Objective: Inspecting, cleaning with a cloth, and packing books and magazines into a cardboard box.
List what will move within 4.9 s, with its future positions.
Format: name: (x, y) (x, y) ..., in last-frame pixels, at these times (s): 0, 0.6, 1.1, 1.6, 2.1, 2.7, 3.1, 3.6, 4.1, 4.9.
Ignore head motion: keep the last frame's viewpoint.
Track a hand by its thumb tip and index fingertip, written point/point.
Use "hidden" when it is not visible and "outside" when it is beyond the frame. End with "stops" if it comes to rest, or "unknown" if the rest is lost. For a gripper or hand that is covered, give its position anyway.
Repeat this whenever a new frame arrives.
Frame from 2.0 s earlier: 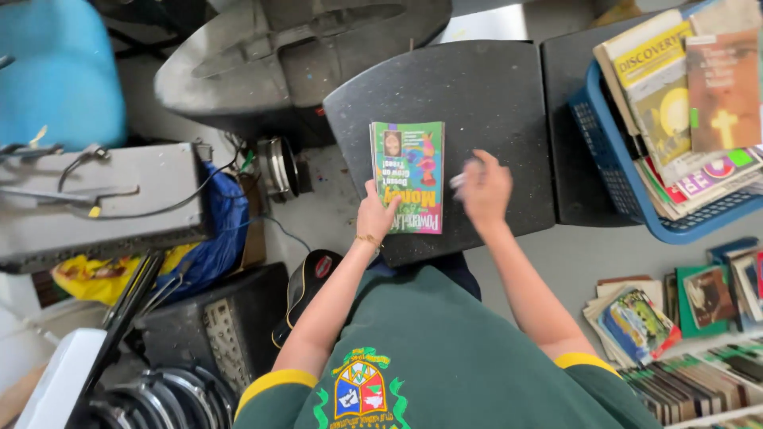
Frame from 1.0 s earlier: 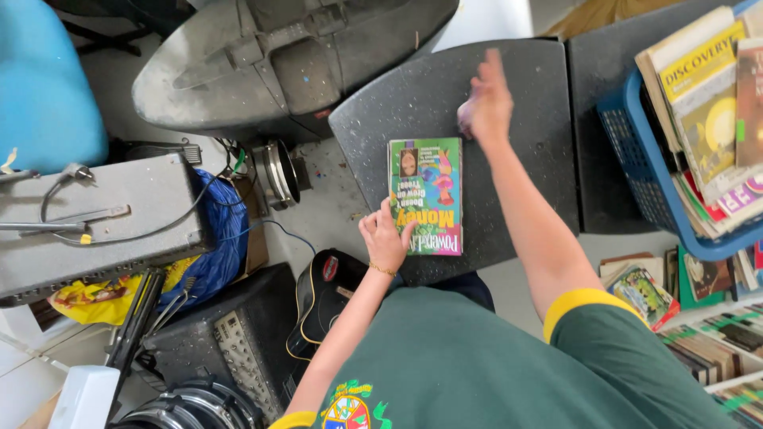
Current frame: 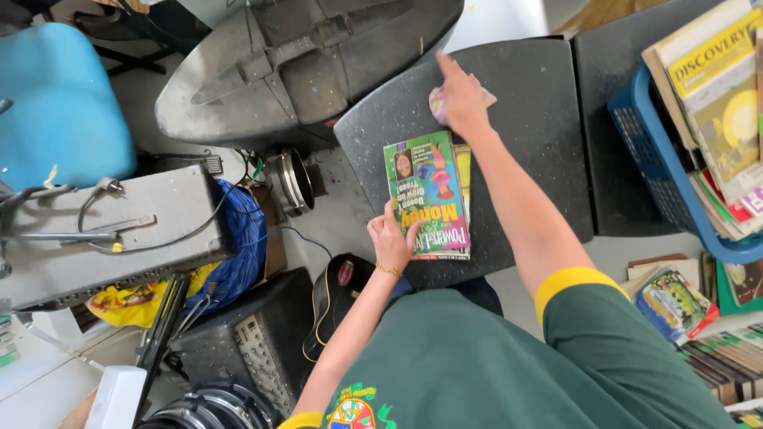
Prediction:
stack of small magazines: (430, 198) (448, 220) (485, 248) (468, 226) (443, 198) (441, 185) (448, 189) (469, 209) (571, 178) (639, 183)
green Money magazine: (426, 193) (444, 221) (486, 256) (468, 226) hidden hidden hidden hidden hidden hidden
purple plaid cloth: (453, 104) (477, 284) (566, 261) (433, 187) (524, 128) (486, 187) (506, 120) (514, 242) (664, 233) outside
blue plastic basket of books: (697, 131) (697, 131) (697, 131) (697, 131) (697, 131) (697, 131) (697, 131) (697, 131) (697, 131) (675, 108)
left hand: (424, 223)/(390, 200) (464, 253)/(447, 245) (445, 250)/(421, 206) (418, 227)/(417, 232) (431, 241)/(432, 228) (455, 246)/(463, 241) (461, 249)/(469, 244) (473, 257)/(455, 228) (563, 206)/(541, 188) (634, 201)/(619, 192)
right hand: (448, 84)/(441, 51) (469, 255)/(473, 252) (532, 256)/(528, 241) (401, 195)/(418, 188) (553, 90)/(550, 112) (449, 188)/(436, 171) (514, 99)/(516, 70) (494, 234)/(495, 219) (670, 207)/(665, 179) outside

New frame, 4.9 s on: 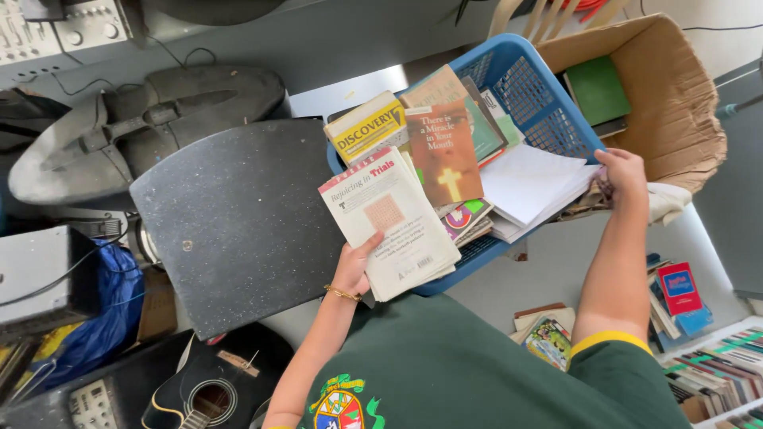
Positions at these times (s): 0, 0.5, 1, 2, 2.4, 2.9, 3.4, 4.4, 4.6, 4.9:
stack of small magazines: (389, 223) (257, 228) (150, 235) (397, 202) (406, 185) (358, 215) (350, 184) stops
green Money magazine: hidden hidden hidden hidden hidden (369, 210) (358, 179) (353, 188) stops
purple plaid cloth: (603, 185) (510, 234) (402, 264) (467, 212) (460, 221) (452, 211) (452, 211) (445, 159) (445, 163) (444, 177)
blue plastic basket of books: (471, 161) (380, 187) (268, 199) (185, 250) stops
left hand: (379, 238)/(381, 231) (256, 242)/(250, 233) (151, 248)/(137, 243) (407, 226)/(372, 202) (445, 266)/(409, 209) (360, 243)/(352, 233) (347, 229)/(338, 232) (434, 185)/(412, 179) (445, 183)/(435, 185) (445, 176)/(418, 181)
right hand: (600, 153)/(603, 152) (499, 200)/(507, 196) (385, 234)/(395, 222) (462, 156)/(425, 167) (402, 189)/(402, 160) (386, 196)/(402, 168) (368, 176)/(372, 166) (461, 134)/(461, 124) (455, 162)/(454, 141) (456, 168)/(453, 161)

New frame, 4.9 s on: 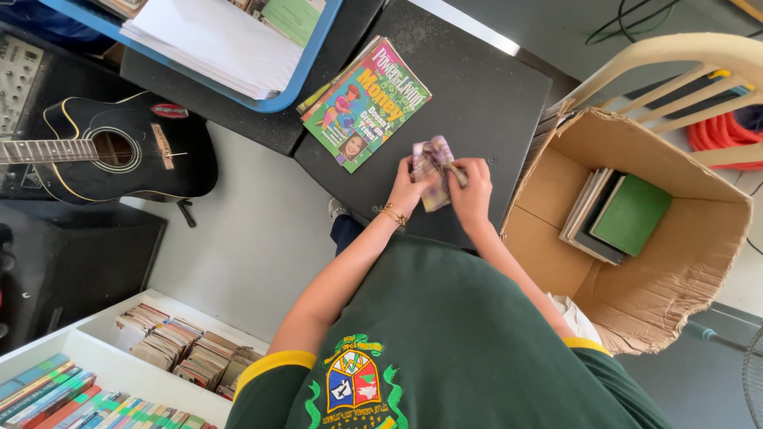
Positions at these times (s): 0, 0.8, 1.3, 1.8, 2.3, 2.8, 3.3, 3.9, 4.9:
stack of small magazines: (364, 104) (329, 64) (339, 69) (351, 90) stops
green Money magazine: (367, 106) (323, 59) (324, 62) (321, 59) (321, 59) (321, 59) (321, 59) (321, 59) (335, 56)
purple plaid cloth: (434, 170) (354, 112) (340, 114) (322, 105) (374, 139) (382, 127) (430, 109) (401, 104) (385, 160)
left hand: (440, 173)/(420, 156) (336, 100)/(322, 80) (320, 105)/(325, 106) (321, 101)/(306, 86) (365, 167)/(365, 117) (355, 101)/(363, 87) (409, 124)/(414, 107) (388, 121)/(375, 100) (336, 37)/(332, 27)
right hand: (451, 174)/(454, 166) (379, 109)/(373, 105) (362, 113)/(358, 107) (331, 132)/(363, 103) (363, 131)/(374, 109) (420, 128)/(422, 114) (438, 108)/(455, 73) (463, 128)/(440, 99) (367, 161)/(385, 156)

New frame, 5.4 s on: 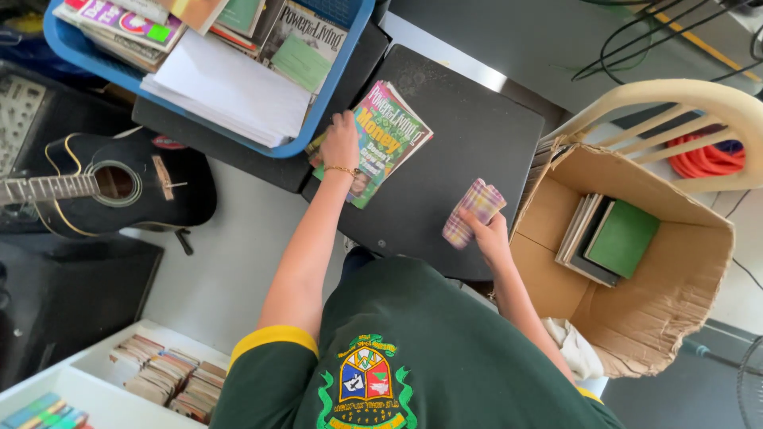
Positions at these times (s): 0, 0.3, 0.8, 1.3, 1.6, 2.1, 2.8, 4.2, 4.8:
green Money magazine: (372, 143) (464, 185) (473, 221) (491, 238) (484, 233) (465, 203) (473, 213) (459, 210) (450, 220)
purple plaid cloth: (473, 212) (530, 206) (500, 178) (473, 205) (473, 229) (537, 183) (507, 183) (438, 220) (496, 205)
left hand: (359, 136)/(346, 115) (449, 175)/(442, 154) (460, 225)/(466, 210) (485, 262)/(501, 251) (496, 276)/(506, 257) (494, 199)/(488, 179) (462, 244)/(457, 219) (418, 240)/(414, 242) (406, 243)/(405, 244)
right hand: (453, 211)/(464, 208) (516, 205)/(530, 194) (501, 191)/(498, 171) (469, 220)/(454, 198) (471, 234)/(453, 217) (528, 186)/(547, 154) (506, 194)/(495, 167) (432, 222)/(415, 212) (474, 200)/(465, 173)

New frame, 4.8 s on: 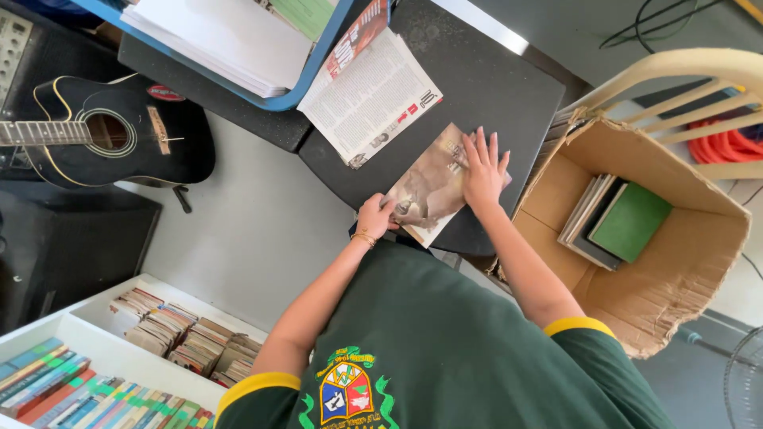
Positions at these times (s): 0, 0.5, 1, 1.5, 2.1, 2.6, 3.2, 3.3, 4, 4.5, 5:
green Money magazine: (441, 185) (451, 209) (628, 330) (722, 275) (663, 252) (682, 256) (709, 246) stops
brown Dorie's World magazine: (355, 42) (355, 42) (355, 42) (355, 42) (355, 42) (355, 42) (360, 103) (357, 95) (447, 140) (470, 167) (461, 175)
purple plaid cloth: (491, 176) (463, 243) (561, 278) (628, 297) (637, 272) (648, 272) (567, 241) (531, 205) (457, 161) (469, 187) (492, 157)
left hand: (392, 203)/(392, 203) (416, 200)/(427, 196) (579, 312)/(578, 316) (704, 270)/(696, 261) (606, 264)/(635, 262) (608, 252)/(632, 239) (423, 146)/(419, 137) (372, 145)/(377, 136) (425, 173)/(431, 147) (477, 227)/(493, 217) (469, 230)/(497, 218)
right hand: (470, 168)/(464, 137) (454, 248)/(464, 235) (536, 282)/(584, 238) (617, 299)/(634, 273) (636, 265)/(636, 274) (641, 269)/(663, 267) (562, 219)/(565, 224) (524, 189)/(529, 189) (439, 151)/(452, 146) (451, 182)/(459, 168) (491, 155)/(492, 151)

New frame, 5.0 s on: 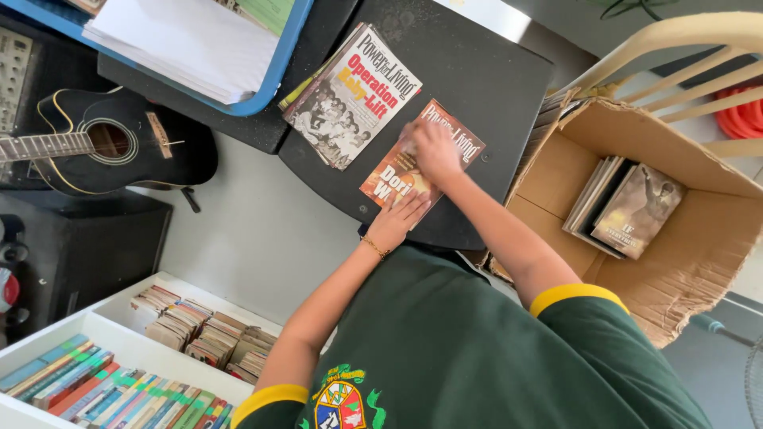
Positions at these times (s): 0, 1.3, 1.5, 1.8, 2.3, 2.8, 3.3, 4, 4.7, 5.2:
brown Dorie's World magazine: (422, 164) (434, 160) (433, 169) (429, 174) (438, 170) (445, 153) (431, 165) (421, 174) (489, 194) (524, 252)
purple plaid cloth: (414, 143) (489, 117) (416, 155) (481, 116) (518, 129) (539, 159) (387, 172) (448, 126) (507, 240) (603, 292)
left hand: (409, 215)/(431, 201) (452, 177)/(419, 139) (408, 196)/(405, 165) (418, 228)/(405, 170) (420, 207)/(431, 178) (431, 177)/(440, 173) (399, 183)/(387, 168) (387, 184)/(380, 185) (435, 196)/(455, 208) (579, 266)/(580, 291)
right hand: (412, 141)/(412, 137) (479, 115)/(485, 113) (409, 161)/(413, 150) (473, 121)/(480, 113) (510, 136)/(522, 127) (538, 139)/(545, 136) (388, 177)/(380, 165) (444, 128)/(448, 119) (481, 225)/(552, 195) (575, 282)/(631, 239)

